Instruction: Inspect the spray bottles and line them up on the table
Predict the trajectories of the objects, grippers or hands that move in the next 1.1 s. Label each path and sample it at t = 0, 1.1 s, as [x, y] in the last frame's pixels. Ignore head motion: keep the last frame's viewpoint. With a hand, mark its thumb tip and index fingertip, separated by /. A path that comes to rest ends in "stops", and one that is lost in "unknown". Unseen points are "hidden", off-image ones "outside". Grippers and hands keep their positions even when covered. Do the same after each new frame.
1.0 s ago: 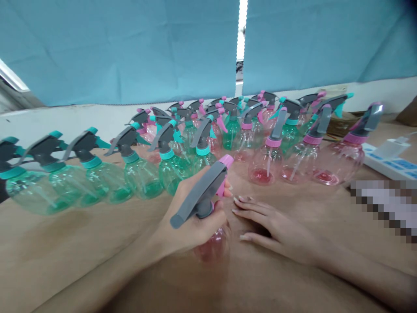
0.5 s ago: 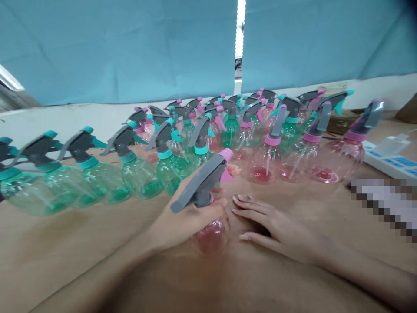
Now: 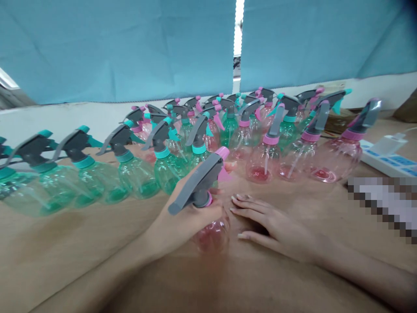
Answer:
left hand: [225, 200]/[225, 181] [232, 207]/[229, 187]

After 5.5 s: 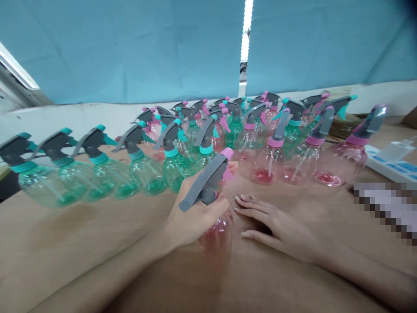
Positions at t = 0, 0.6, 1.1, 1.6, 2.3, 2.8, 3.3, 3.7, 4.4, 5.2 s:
pink spray bottle with grey trigger: hidden [214, 217] [214, 218] [213, 217] [214, 217] [221, 219] [227, 221] [266, 212] [244, 166] [240, 159]
right hand: [246, 236]/[234, 208] [245, 235]/[234, 209] [246, 236]/[235, 209] [246, 236]/[235, 210] [246, 236]/[235, 210] [245, 236]/[233, 209] [245, 259]/[233, 205] [254, 240]/[254, 201] [240, 176]/[245, 159] [238, 169]/[244, 143]

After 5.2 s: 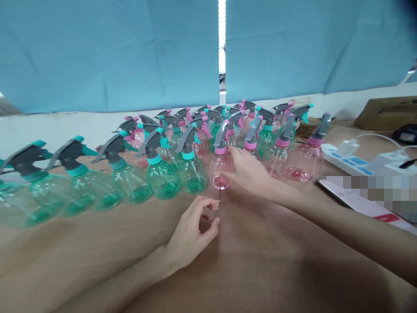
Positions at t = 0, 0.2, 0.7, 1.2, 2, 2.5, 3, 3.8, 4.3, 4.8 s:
pink spray bottle with grey trigger: [250, 147] [250, 147] [250, 147] [258, 162] [254, 233] [189, 248] [175, 232] [172, 223] stops
left hand: [214, 218]/[219, 208] [213, 219]/[219, 209] [223, 221]/[230, 210] [234, 221]/[241, 212] [258, 205]/[252, 172] [204, 206]/[217, 183] [195, 206]/[201, 200] [201, 200]/[201, 197] [203, 200]/[210, 189] [202, 198]/[212, 184]
right hand: [221, 173]/[225, 149] [235, 169]/[233, 156] [242, 152]/[251, 147] [247, 157]/[258, 158] [231, 222]/[234, 211] [186, 270]/[189, 222] [228, 242]/[218, 210] [231, 234]/[220, 208] stops

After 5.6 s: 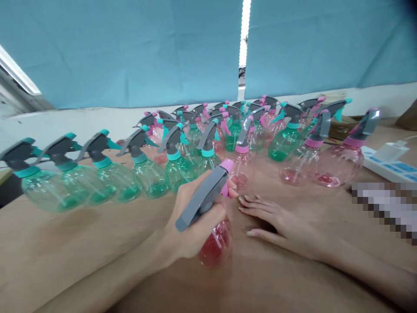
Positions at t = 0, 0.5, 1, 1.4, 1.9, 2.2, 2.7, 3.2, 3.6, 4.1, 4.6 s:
pink spray bottle with grey trigger: [212, 228] [212, 228] [213, 222] [214, 221] [214, 222] [214, 222] [211, 225] [210, 225] [210, 219] stops
left hand: [220, 208]/[218, 208] [224, 202]/[224, 201] [227, 201]/[219, 198] [228, 198]/[232, 190] [227, 199]/[228, 192] [227, 200]/[229, 191] [219, 200]/[208, 200] [221, 203]/[225, 197] [223, 195]/[230, 179] stops

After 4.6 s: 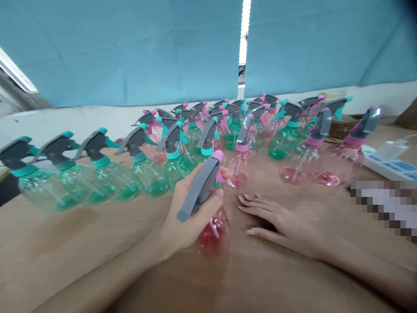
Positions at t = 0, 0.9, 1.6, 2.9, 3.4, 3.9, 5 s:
left hand: [223, 193]/[231, 175] [219, 196]/[218, 195] [222, 201]/[221, 194] [223, 192]/[229, 182] [226, 193]/[226, 187] [225, 195]/[221, 192] unknown

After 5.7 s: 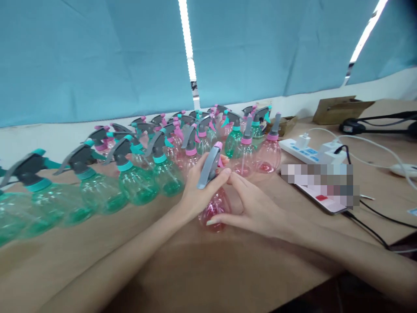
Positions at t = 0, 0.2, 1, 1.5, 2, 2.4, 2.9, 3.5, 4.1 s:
pink spray bottle with grey trigger: [214, 198] [219, 195] [227, 167] [219, 158] stops
pink spray bottle with grey trigger: [245, 152] [245, 152] [245, 152] [245, 152] [245, 152] [245, 152] [245, 152] [246, 153] [246, 184]
left hand: [230, 170]/[228, 163] [236, 167]/[233, 159] [209, 211]/[212, 199] [212, 220]/[218, 209] [212, 220]/[218, 211] [211, 219]/[217, 210] [210, 216]/[217, 210] [210, 216]/[217, 210] [211, 210]/[213, 203]
right hand: [210, 222]/[212, 184] [213, 213]/[218, 181] [223, 171]/[226, 156] [218, 162]/[220, 146] [217, 162]/[220, 144] [236, 158]/[236, 151] [243, 147]/[253, 136] [240, 149]/[248, 149] [241, 180]/[245, 171]

